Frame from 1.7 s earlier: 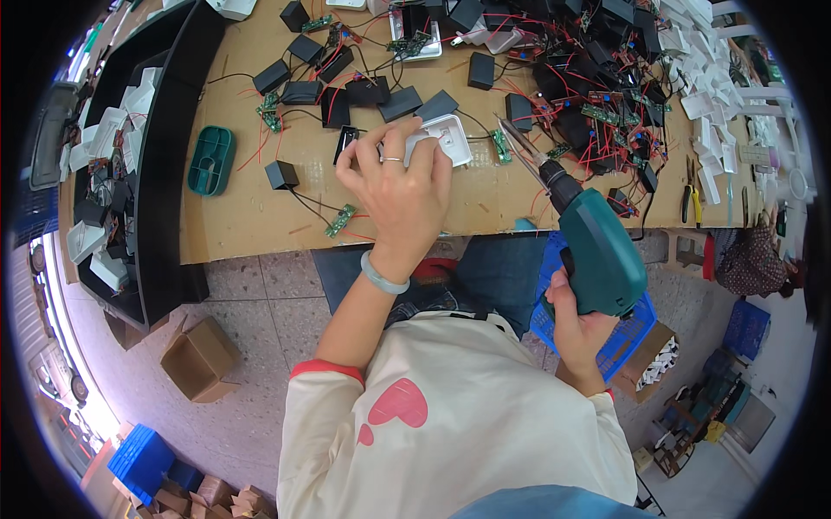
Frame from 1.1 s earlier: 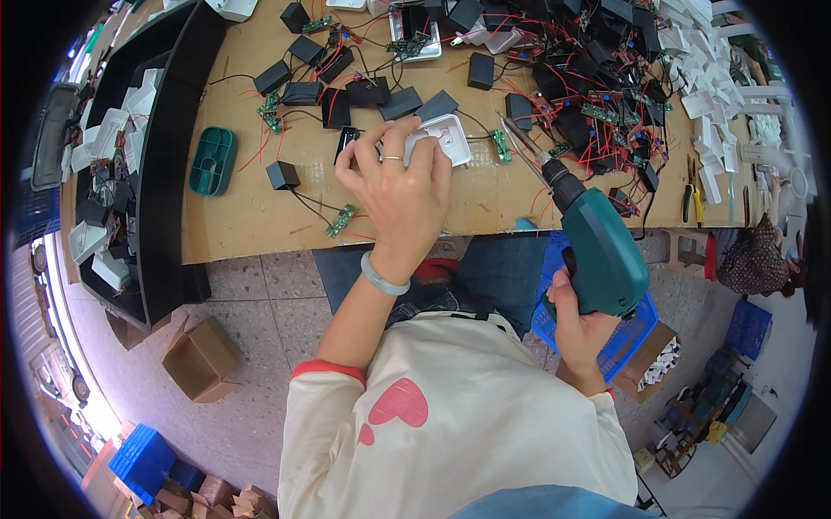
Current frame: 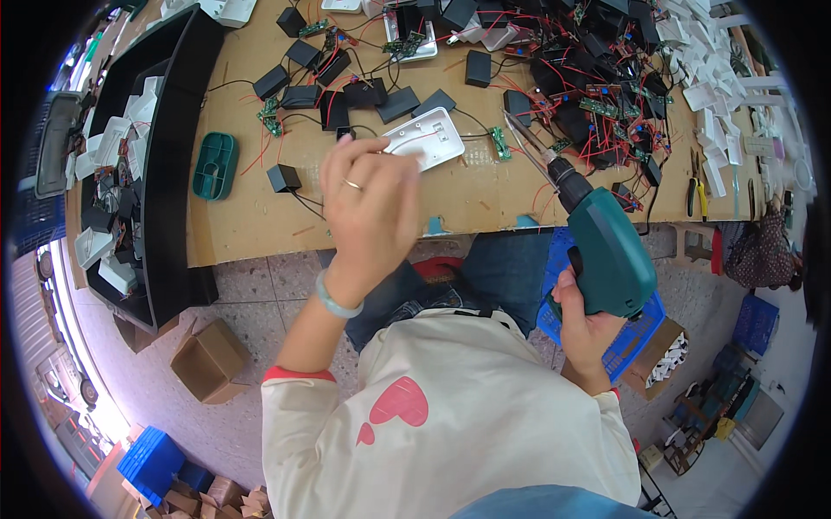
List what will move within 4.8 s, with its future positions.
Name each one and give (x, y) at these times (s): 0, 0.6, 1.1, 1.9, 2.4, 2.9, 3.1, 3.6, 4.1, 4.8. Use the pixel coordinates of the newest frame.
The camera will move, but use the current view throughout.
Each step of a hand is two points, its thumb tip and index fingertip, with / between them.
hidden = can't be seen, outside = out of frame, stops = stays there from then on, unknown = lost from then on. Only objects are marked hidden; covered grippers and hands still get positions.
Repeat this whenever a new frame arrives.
green soldering gun: (606, 244) (571, 254) (543, 241) (564, 253) (601, 247) (592, 245) (573, 249) (550, 238) stops
white plastic casing: (423, 141) (432, 149) (432, 145) (426, 140) (423, 143) (428, 139) (432, 143) (436, 145) stops
left hand: (425, 183)/(427, 168) (440, 172)/(443, 162) (441, 161)/(436, 155) (435, 174)/(433, 162) (442, 185)/(436, 174) (439, 152)/(426, 150) (440, 160)/(430, 156) (445, 157)/(436, 154) (444, 156)/(437, 152) (445, 168)/(441, 158)
right hand: (562, 276)/(578, 251) (542, 289)/(550, 263) (522, 275)/(531, 248) (533, 288)/(541, 270) (558, 282)/(572, 254) (552, 281)/(564, 252) (542, 286)/(552, 258) (526, 273)/(532, 253) stops

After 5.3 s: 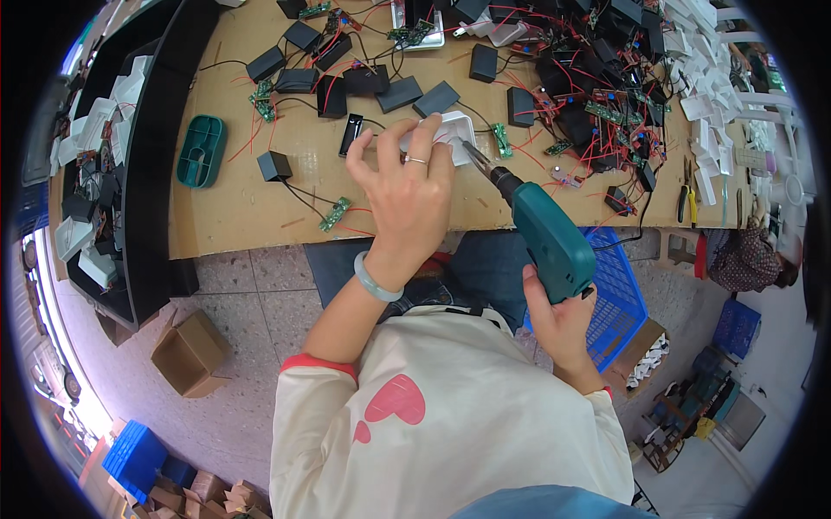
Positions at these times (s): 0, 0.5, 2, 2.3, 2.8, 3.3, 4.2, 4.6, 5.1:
green soldering gun: (549, 235) (545, 234) (596, 251) (595, 253) (545, 231) (547, 233) (560, 232) (591, 244) (628, 248)
right hand: (526, 275)/(535, 254) (526, 274)/(535, 253) (555, 287)/(562, 274) (553, 292)/(563, 265) (525, 271)/(534, 252) (528, 274)/(538, 251) (540, 276)/(551, 252) (553, 286)/(562, 259) (580, 282)/(595, 244)

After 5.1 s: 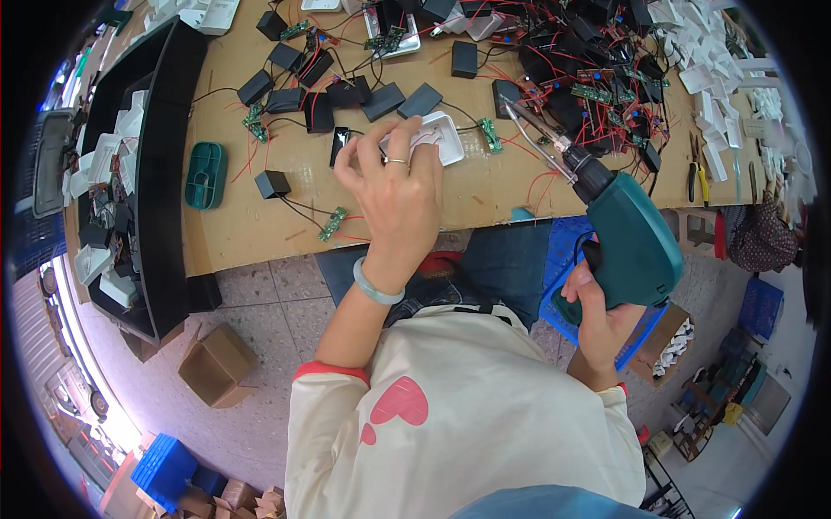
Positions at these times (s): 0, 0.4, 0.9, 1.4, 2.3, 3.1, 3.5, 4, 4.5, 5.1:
green soldering gun: (630, 234) (632, 233) (633, 232) (635, 234) (624, 195) (623, 196) (636, 200) (657, 207) (655, 203) (659, 216)
white plastic casing: (427, 140) (426, 141) (424, 140) (426, 140) (52, 181) hidden hidden hidden hidden hidden
glossy black wired module: (339, 144) (339, 144) (339, 144) (339, 144) (100, 205) hidden hidden hidden hidden hidden
white plastic casing: (392, 30) (392, 30) (392, 30) (392, 30) (392, 30) (392, 30) (392, 30) (387, 28) (361, 50) (448, 154)
black box with wired circuit board: (284, 100) (284, 100) (284, 100) (284, 100) (284, 100) (295, 97) (274, 118) (287, 123) stops
left hand: (433, 153)/(425, 150) (430, 152)/(422, 151) (429, 149)/(421, 151) (426, 145)/(419, 139) (50, 183)/(52, 184) (279, 111)/(264, 105) (228, 91)/(228, 80) (412, 58)/(401, 48) (344, 79)/(351, 70) (406, 196)/(423, 177)
right hand: (582, 273)/(594, 232) (581, 272)/(595, 231) (582, 268)/(594, 232) (583, 269)/(597, 233) (588, 243)/(593, 208) (583, 243)/(585, 208) (589, 234)/(597, 200) (610, 238)/(619, 207) (611, 233)/(618, 201) (612, 241)/(621, 209)

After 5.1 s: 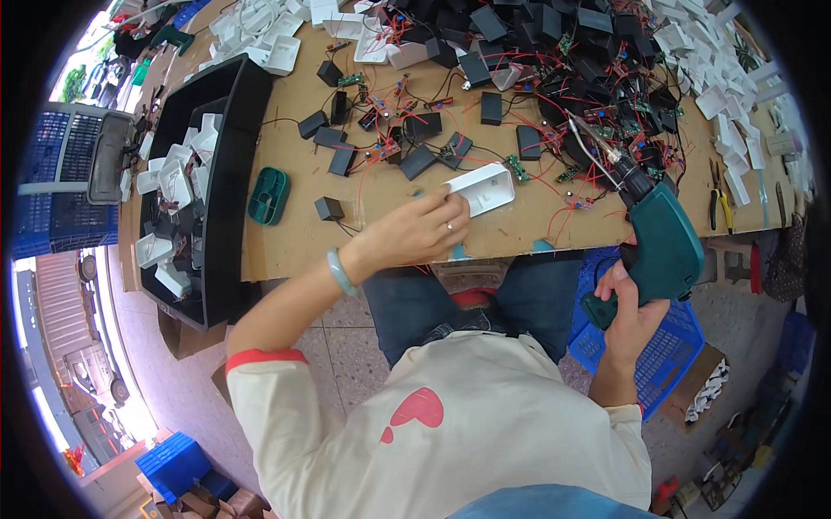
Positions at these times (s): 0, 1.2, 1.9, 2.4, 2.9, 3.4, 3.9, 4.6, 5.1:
green soldering gun: (663, 237) (622, 276) (616, 281) (582, 265) (569, 258) stops
black box with wired circuit board: (328, 209) (330, 217) (343, 225) (385, 256) (389, 253) stops
left hand: (442, 229)/(457, 213) (415, 258)/(411, 249) (430, 258)/(430, 253) (475, 201)/(476, 194) (481, 190)/(478, 180) stops
right hand: (621, 264)/(628, 234) (588, 312)/(597, 275) (586, 316)/(593, 282) (561, 295)/(563, 288) (552, 287)/(562, 266) stops

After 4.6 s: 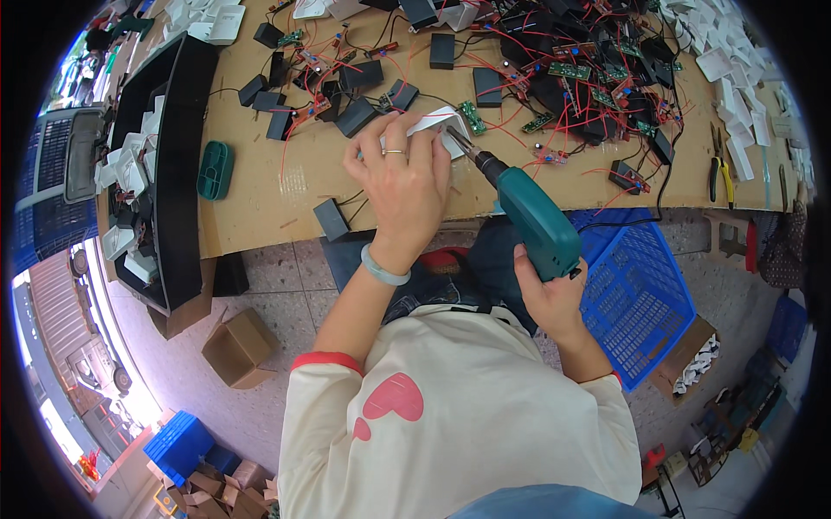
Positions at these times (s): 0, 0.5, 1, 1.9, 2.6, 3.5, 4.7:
green soldering gun: (534, 218) (539, 220) (536, 217) (543, 225) (565, 243) (542, 232) (536, 229)
right hand: (516, 253)/(522, 233) (517, 255)/(527, 232) (517, 251)/(524, 231) (519, 259)/(528, 237) (532, 278)/(536, 256) (520, 263)/(529, 246) (517, 265)/(527, 242)

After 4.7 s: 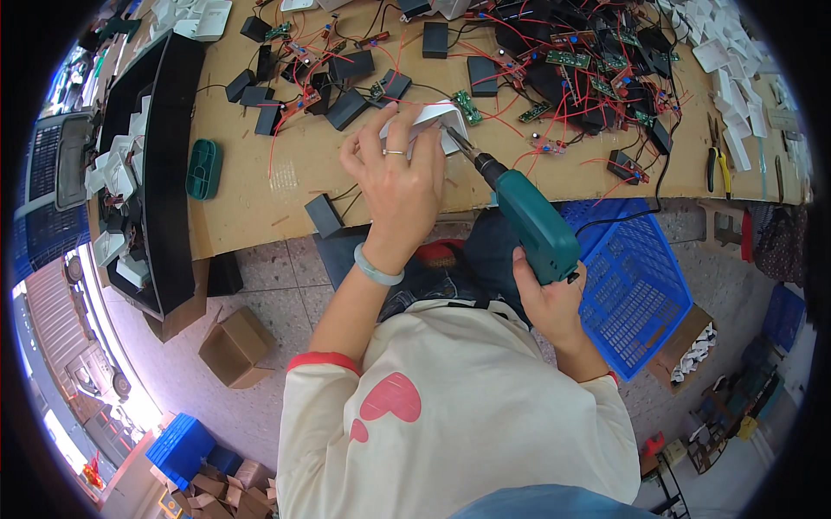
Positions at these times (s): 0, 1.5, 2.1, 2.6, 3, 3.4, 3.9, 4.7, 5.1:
green soldering gun: (534, 221) (589, 238) (590, 233) (604, 217) (612, 214) (622, 200) (627, 205) (628, 214) (619, 214)
white plastic casing: (426, 130) (427, 127) (418, 122) (62, 183) hidden hidden hidden hidden hidden
black box with wired circuit board: (323, 214) (323, 215) (317, 215) (135, 209) hidden hidden hidden hidden hidden
white plastic casing: hidden hidden hidden hidden hidden hidden (340, 10) (453, 164) (440, 137)
left hand: (435, 143)/(432, 136) (434, 137)/(428, 130) (422, 129)/(416, 118) (54, 196)/(61, 177) (139, 121)/(128, 115) (296, 4)/outside (341, 31)/(317, 12) (456, 195)/(450, 164) (431, 192)/(423, 166)
right hand: (515, 257)/(525, 234) (551, 270)/(566, 239) (548, 266)/(565, 231) (565, 251)/(576, 221) (569, 247)/(579, 221) (576, 240)/(587, 210) (583, 236)/(588, 215) (579, 246)/(590, 221) (572, 245)/(581, 222)

